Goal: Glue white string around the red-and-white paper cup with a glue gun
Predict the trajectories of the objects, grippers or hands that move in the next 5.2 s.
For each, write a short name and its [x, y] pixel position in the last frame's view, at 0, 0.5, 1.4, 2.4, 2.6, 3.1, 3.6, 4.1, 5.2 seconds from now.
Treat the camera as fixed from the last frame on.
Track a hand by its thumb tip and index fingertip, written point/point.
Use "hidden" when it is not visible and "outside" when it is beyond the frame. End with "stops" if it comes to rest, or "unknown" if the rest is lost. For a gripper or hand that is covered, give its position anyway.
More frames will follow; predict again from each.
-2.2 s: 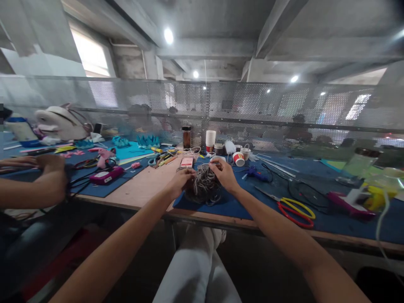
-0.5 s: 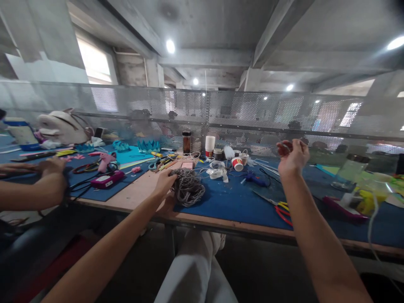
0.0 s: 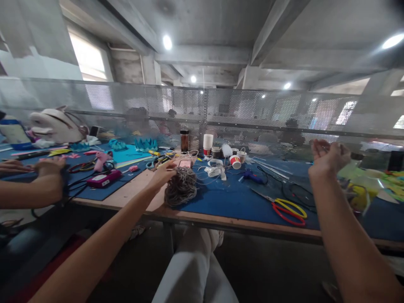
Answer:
tangled grey yarn bundle: [181, 188] [180, 185] [180, 185] [202, 187] [202, 187] [202, 188] [202, 189] [205, 184] [196, 185]
left hand: [177, 172]/[178, 165] [219, 176]/[220, 179] [205, 174]/[207, 175] [206, 174]/[206, 177] [211, 180]/[207, 175] [207, 176]/[206, 181] [199, 182]/[202, 178] [199, 174]/[203, 181] [185, 166]/[187, 168]
right hand: [337, 145]/[339, 144] [393, 128]/[388, 125] [213, 173]/[212, 176] [215, 182]/[215, 176] [214, 181]/[212, 179] [215, 177]/[215, 178] [215, 176]/[220, 178] [226, 167]/[228, 168] [226, 172]/[230, 176]

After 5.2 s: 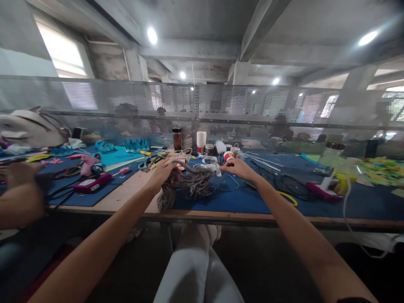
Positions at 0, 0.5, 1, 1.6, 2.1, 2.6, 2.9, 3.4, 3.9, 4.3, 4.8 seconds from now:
tangled grey yarn bundle: [191, 183] [201, 185] [202, 187] [196, 187] [201, 186] [190, 181] [191, 181] [197, 181] [198, 184] stops
left hand: [179, 164]/[181, 166] [207, 176]/[207, 176] [210, 174]/[209, 178] [200, 169]/[200, 171] [207, 176]/[207, 181] [192, 161]/[193, 163] [195, 164]/[195, 163] [196, 164]/[194, 170] [203, 171]/[205, 171] [203, 163]/[203, 167] [201, 161]/[205, 163]
right hand: [221, 168]/[225, 171] [219, 163]/[219, 165] [214, 178]/[213, 176] [223, 171]/[219, 168] [221, 159]/[223, 167] [234, 159]/[237, 163] [233, 158]/[234, 160] [216, 163]/[218, 166] [216, 162]/[216, 170] [216, 165]/[220, 168] [216, 165]/[217, 164]

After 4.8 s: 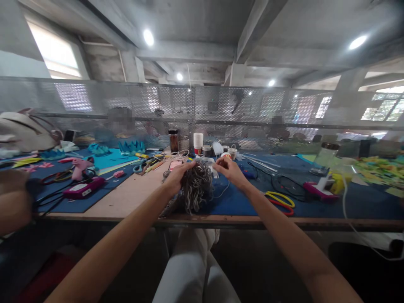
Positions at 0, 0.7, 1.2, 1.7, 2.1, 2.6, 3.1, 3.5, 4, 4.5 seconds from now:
left hand: [198, 163]/[201, 166] [198, 170]/[202, 162] [195, 166]/[193, 165] [188, 163]/[187, 170] [196, 165]/[198, 172] [192, 167]/[185, 171] [202, 168]/[205, 173] [199, 181]/[200, 178] [191, 172]/[193, 168] [192, 164]/[192, 166]
right hand: [213, 167]/[214, 166] [218, 165]/[213, 164] [225, 158]/[223, 164] [239, 154]/[238, 156] [222, 162]/[220, 162] [215, 170]/[219, 172] [212, 168]/[212, 168] [218, 163]/[217, 165] [223, 171]/[221, 167] [217, 176]/[215, 172]

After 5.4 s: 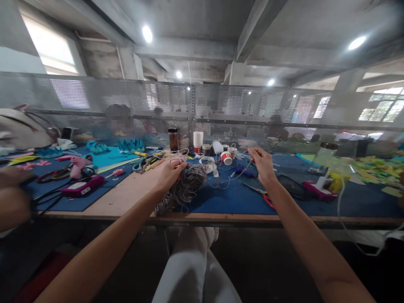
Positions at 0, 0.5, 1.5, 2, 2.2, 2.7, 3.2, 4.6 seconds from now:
tangled grey yarn bundle: [186, 185] [189, 191] [195, 188] [197, 189] [198, 190] [200, 193] [199, 192] [200, 189]
left hand: [189, 163]/[187, 170] [194, 174]/[194, 175] [205, 184]/[206, 178] [207, 175]/[209, 177] [212, 181]/[210, 181] [210, 180]/[207, 180] [203, 180]/[204, 179] [207, 160]/[204, 164]
right hand: [249, 149]/[246, 152] [243, 147]/[239, 151] [238, 154]/[235, 156] [219, 175]/[217, 170] [217, 177]/[216, 171] [213, 179]/[211, 177] [215, 177]/[216, 176] [216, 165]/[212, 162]

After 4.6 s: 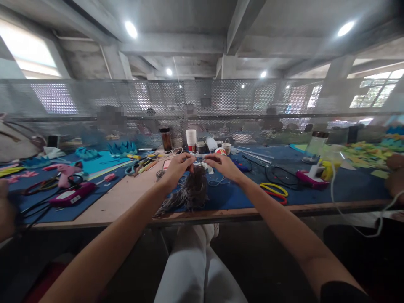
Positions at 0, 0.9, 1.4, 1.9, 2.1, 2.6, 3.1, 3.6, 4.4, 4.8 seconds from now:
tangled grey yarn bundle: [192, 188] [188, 190] [186, 190] [192, 187] [197, 187] [195, 189] [194, 191] [199, 185] [170, 185] [164, 186]
left hand: [198, 158]/[195, 162] [181, 162]/[181, 167] [180, 155]/[183, 163] [184, 150]/[192, 159] [170, 147]/[179, 155] [151, 137]/[164, 140] [166, 136]/[177, 141] [199, 189]/[209, 181] [164, 183]/[176, 174] [186, 185]/[185, 176]
right hand: [207, 162]/[204, 159] [269, 135]/[261, 143] [243, 161]/[239, 153] [205, 174]/[202, 166] [219, 166]/[214, 163] [228, 171]/[219, 162] [205, 167]/[206, 173] [240, 134]/[230, 140] [276, 139]/[264, 140] [295, 138]/[282, 137]

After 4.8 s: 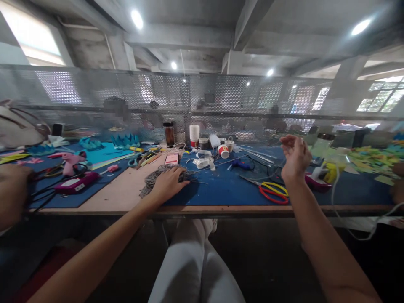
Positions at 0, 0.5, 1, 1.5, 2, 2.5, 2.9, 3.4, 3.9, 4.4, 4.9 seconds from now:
loose grey yarn strand: [237, 160] [201, 173] [224, 168] [253, 169] [226, 144] [211, 138] hidden hidden hidden hidden hidden
left hand: [188, 180]/[187, 171] [178, 174]/[181, 174] [175, 169]/[173, 166] [174, 174]/[176, 170] [171, 172]/[173, 168] [172, 174]/[173, 170] [172, 172]/[175, 168] [172, 170]/[174, 166] [171, 167]/[173, 167] [167, 164]/[172, 169] [163, 164]/[171, 164]
right hand: [302, 138]/[288, 136] [204, 179]/[206, 175] [220, 156]/[219, 159] [258, 137]/[258, 140] [218, 111]/[219, 116] [209, 130]/[211, 130] [192, 155]/[191, 154] [188, 162]/[191, 171] [192, 163]/[194, 167] [193, 158]/[194, 160] [197, 153]/[196, 155]

